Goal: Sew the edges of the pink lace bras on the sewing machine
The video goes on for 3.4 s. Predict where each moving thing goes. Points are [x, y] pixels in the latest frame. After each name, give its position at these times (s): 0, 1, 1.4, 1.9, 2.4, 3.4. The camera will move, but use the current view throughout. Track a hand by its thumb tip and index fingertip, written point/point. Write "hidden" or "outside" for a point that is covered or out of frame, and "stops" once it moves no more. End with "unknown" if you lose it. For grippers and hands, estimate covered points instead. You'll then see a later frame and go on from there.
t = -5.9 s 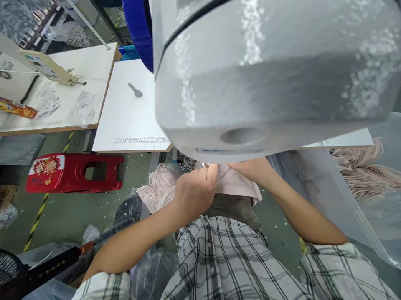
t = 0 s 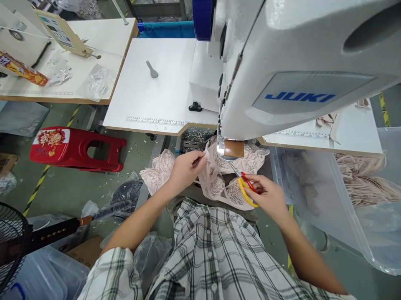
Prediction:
pink lace bra: [221, 185] [251, 184] [251, 168] [251, 162] [252, 161] [258, 161]
red and yellow scissors: [244, 183] [302, 123] stops
left hand: [205, 158]/[207, 161] [248, 165]/[237, 180] [234, 158]/[232, 154] [231, 151]/[231, 147] [231, 150]/[230, 147] [240, 151]/[237, 155]
right hand: [246, 186]/[244, 177] [258, 165]/[242, 167] [249, 136]/[253, 138] [243, 127]/[249, 130] [241, 126]/[240, 125] [250, 126]/[250, 130]

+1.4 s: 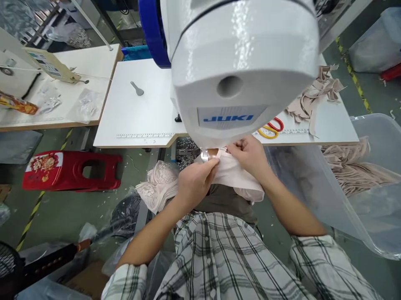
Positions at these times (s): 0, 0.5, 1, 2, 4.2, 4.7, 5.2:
pink lace bra: [232, 173] [231, 167] [232, 166] [236, 166] [234, 207] [234, 206] [223, 198]
pink bra strap: hidden hidden hidden hidden hidden [329, 118] [287, 105]
left hand: [214, 165]/[215, 161] [212, 159]/[213, 155] [210, 159]/[211, 155] [217, 159]/[217, 162] [220, 191]/[216, 185] [231, 201]/[219, 199] [210, 181]/[198, 185]
right hand: [225, 144]/[230, 145] [220, 136]/[226, 138] [218, 135]/[218, 134] [225, 134]/[226, 137] unknown

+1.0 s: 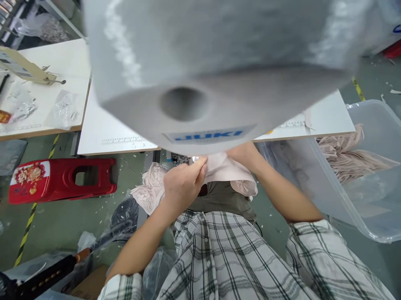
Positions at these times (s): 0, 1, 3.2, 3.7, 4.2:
pink lace bra: [226, 170] [230, 171] [231, 211] [231, 209] [218, 205]
pink bra strap: hidden hidden hidden [326, 108] [282, 98]
left hand: [201, 165]/[203, 159] [209, 165]/[209, 167] [215, 196]/[211, 189] [228, 206]/[215, 202] [203, 189]/[191, 192]
right hand: [209, 136]/[208, 135] [215, 136]/[218, 139] unknown

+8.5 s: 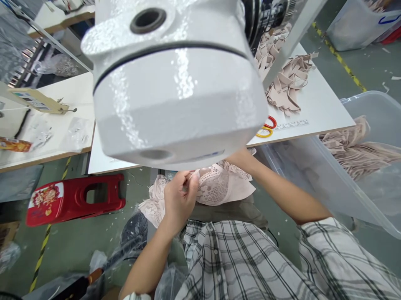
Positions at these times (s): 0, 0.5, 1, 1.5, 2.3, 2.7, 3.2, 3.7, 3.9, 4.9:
pink lace bra: [218, 184] [226, 184] [228, 183] [223, 182] [216, 183] [221, 181] [240, 225] [211, 205] [213, 201] [204, 200]
pink bra strap: hidden hidden hidden hidden [221, 149] [227, 150] [220, 204] [124, 191] [135, 197] hidden
left hand: [193, 176]/[196, 172] [223, 187]/[212, 168] [220, 183]/[213, 165] [202, 180]/[194, 167] [208, 175]/[190, 170] [213, 176]/[193, 170] [212, 209]/[210, 221] [85, 180]/[84, 187] [97, 180]/[97, 188] [214, 204]/[214, 205]

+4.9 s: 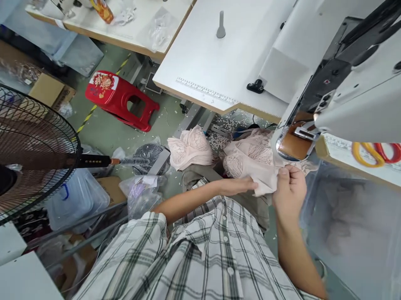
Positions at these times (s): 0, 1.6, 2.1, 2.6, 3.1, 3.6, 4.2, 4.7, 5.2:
pink lace bra: [254, 171] [259, 155] [259, 158] [259, 160] [280, 168] [283, 171] [280, 169] [301, 155] [286, 144]
left hand: [269, 181]/[262, 182] [280, 168]/[270, 170] unknown
right hand: [283, 167]/[278, 171] [280, 177]/[275, 178] unknown

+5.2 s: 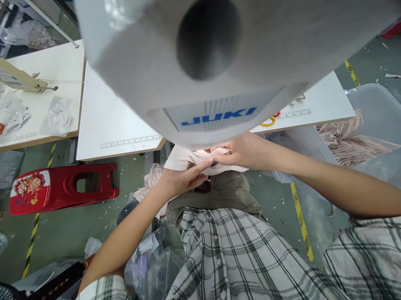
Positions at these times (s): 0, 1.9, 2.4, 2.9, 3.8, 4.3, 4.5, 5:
pink lace bra: [200, 160] [177, 176] [193, 170] [209, 164] [218, 172] [223, 184] [227, 185] [222, 170]
left hand: [205, 175]/[209, 163] [209, 172]/[202, 156] [208, 172]/[200, 153] [210, 170]/[203, 151] [245, 206]/[229, 177] [225, 193]/[221, 197] [227, 182]/[220, 190] [218, 178]/[218, 187]

